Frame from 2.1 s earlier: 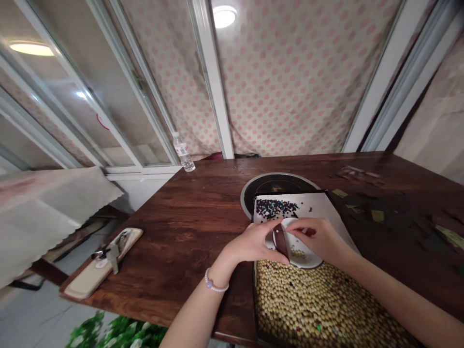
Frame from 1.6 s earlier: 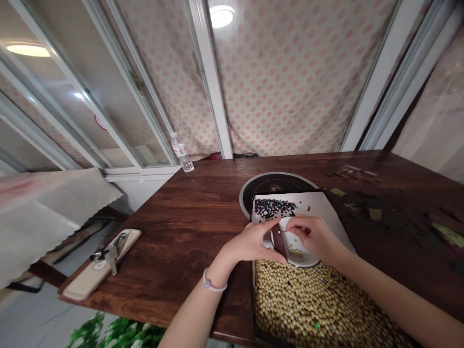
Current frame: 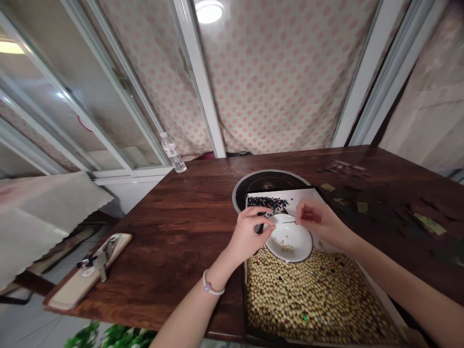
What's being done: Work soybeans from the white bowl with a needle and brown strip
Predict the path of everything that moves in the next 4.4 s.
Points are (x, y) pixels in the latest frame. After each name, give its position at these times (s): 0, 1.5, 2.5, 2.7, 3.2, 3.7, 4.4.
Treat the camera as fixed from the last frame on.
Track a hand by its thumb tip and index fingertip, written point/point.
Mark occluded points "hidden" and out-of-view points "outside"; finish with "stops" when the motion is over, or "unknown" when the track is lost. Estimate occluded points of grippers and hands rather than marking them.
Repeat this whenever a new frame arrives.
yellow soybean: hidden hidden (289, 251) (285, 238) (284, 232) stops
left hand: (274, 228)/(277, 230) (286, 291)/(296, 300) (287, 257)/(285, 251) (285, 244)/(279, 237) (285, 236)/(277, 233) stops
right hand: (295, 222)/(300, 222) (295, 217)/(300, 219) (299, 224)/(302, 222) (301, 229)/(304, 229) (298, 231)/(302, 235) (299, 231)/(302, 233) (297, 231)/(298, 234)

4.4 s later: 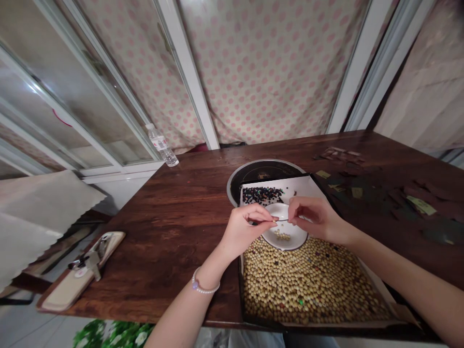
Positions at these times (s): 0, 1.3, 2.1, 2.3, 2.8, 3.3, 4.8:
left hand: (277, 225)/(272, 224) (277, 225)/(274, 226) (274, 219)/(278, 219) (276, 221)/(278, 224) (275, 223)/(278, 222) (276, 223)/(281, 218) (273, 221)/(275, 212)
right hand: (291, 221)/(292, 224) (291, 222)/(293, 223) (292, 221)/(293, 221) (292, 220)/(293, 221) (291, 222)/(294, 223) (289, 221)/(294, 219) (286, 218)/(295, 214)

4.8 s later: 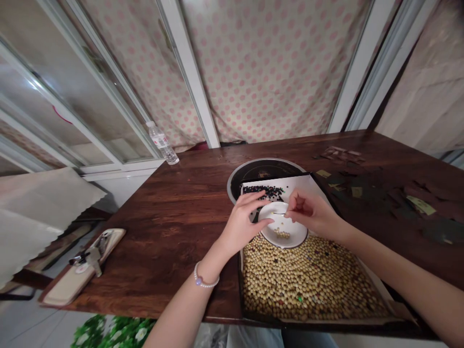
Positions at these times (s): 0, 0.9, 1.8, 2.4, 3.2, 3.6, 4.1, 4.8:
brown sandpaper strip: (255, 218) (255, 218) (248, 216) (252, 222) (261, 231) (261, 231) (258, 231) (256, 231)
thin dark needle: (281, 214) (281, 208) (281, 208) (283, 202) (274, 234) (276, 235) (274, 237) (274, 229)
yellow soybean: (275, 213) (273, 206) (273, 206) (275, 201) (267, 236) (273, 238) (268, 238) (267, 231)
left hand: (272, 219)/(275, 210) (250, 244)/(247, 233) (247, 225)/(249, 225) (248, 204)/(250, 201) (254, 209)/(262, 207) (257, 212)/(263, 210) (258, 220)/(265, 213) (271, 248)/(270, 214)
right hand: (285, 216)/(294, 212) (286, 210)/(294, 208) (286, 210)/(293, 208) (289, 203)/(297, 202) (279, 234)/(283, 234) (278, 238)/(281, 239) (279, 238)/(279, 240) (281, 228)/(280, 232)

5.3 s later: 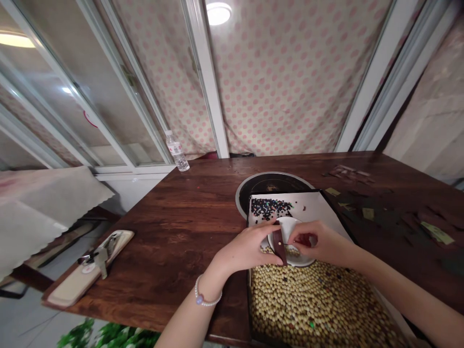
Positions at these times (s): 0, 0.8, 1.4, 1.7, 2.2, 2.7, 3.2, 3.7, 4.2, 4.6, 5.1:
thin dark needle: (286, 244) (285, 240) (284, 237) (284, 236) (285, 232) (284, 244) (284, 237) (284, 232) (284, 232) (284, 244) (284, 238)
yellow soybean: (280, 244) (279, 241) (278, 237) (278, 237) (279, 233) (279, 245) (279, 238) (280, 233) (279, 234) (279, 245) (279, 240)
left hand: (286, 269)/(287, 227) (288, 266)/(275, 212) (290, 270)/(278, 215) (290, 272)/(284, 222) (290, 274)/(282, 219) stops

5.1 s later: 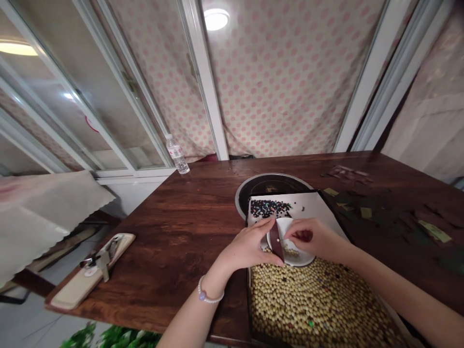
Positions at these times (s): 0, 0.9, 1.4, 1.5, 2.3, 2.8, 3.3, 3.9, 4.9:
thin dark needle: (283, 239) (283, 251) (285, 248) (285, 247) (282, 241) (282, 240) (281, 238) (280, 237) (283, 242)
yellow soybean: (278, 241) (280, 254) (282, 251) (280, 250) (277, 241) (277, 241) (276, 239) (275, 239) (277, 243)

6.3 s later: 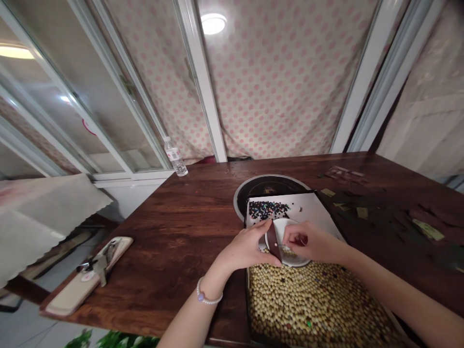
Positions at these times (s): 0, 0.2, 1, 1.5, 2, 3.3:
yellow soybean: (276, 245) (276, 236) (277, 245) (276, 243) (276, 241) (272, 235)

